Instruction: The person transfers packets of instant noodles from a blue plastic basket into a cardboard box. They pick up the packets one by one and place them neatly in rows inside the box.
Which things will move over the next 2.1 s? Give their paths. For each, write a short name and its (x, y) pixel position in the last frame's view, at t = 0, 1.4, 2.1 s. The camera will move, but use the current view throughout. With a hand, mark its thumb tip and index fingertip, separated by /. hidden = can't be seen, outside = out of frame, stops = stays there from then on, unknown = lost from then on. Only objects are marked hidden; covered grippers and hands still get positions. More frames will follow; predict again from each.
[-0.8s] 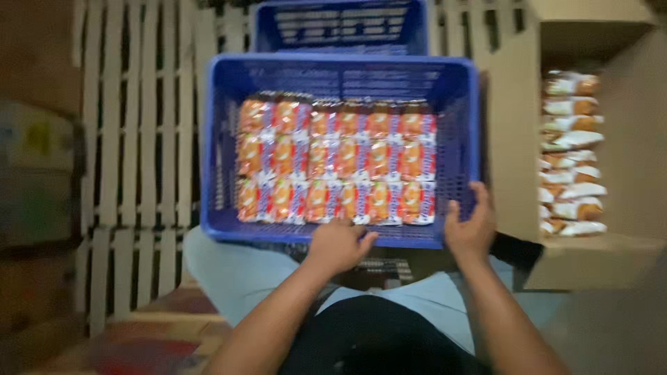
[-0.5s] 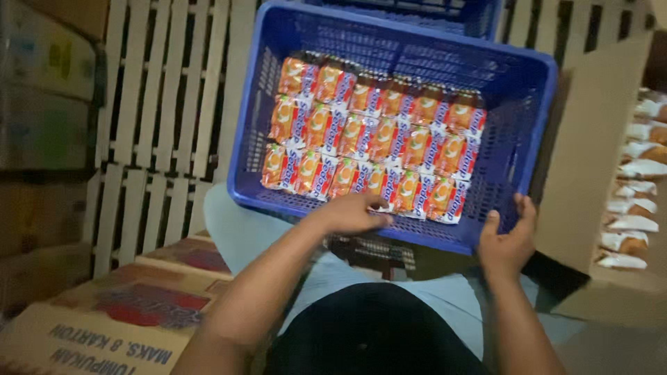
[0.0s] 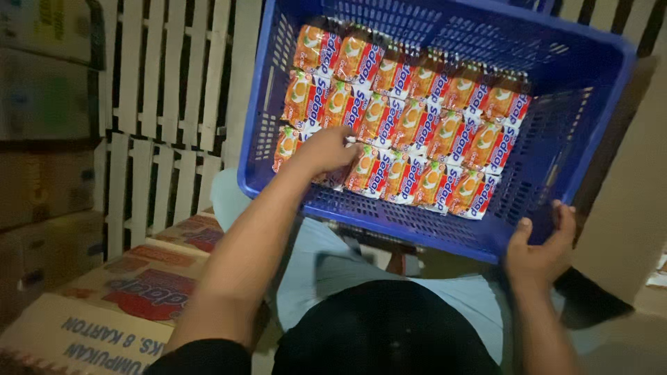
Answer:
orange and white Sedaap noodle packet: (332, 171) (388, 147) (432, 186)
left hand: (361, 152)/(355, 137) (384, 164)/(369, 137) (452, 210)/(429, 182)
right hand: (529, 228)/(562, 209) (511, 219)/(523, 209) (467, 227)/(521, 176)

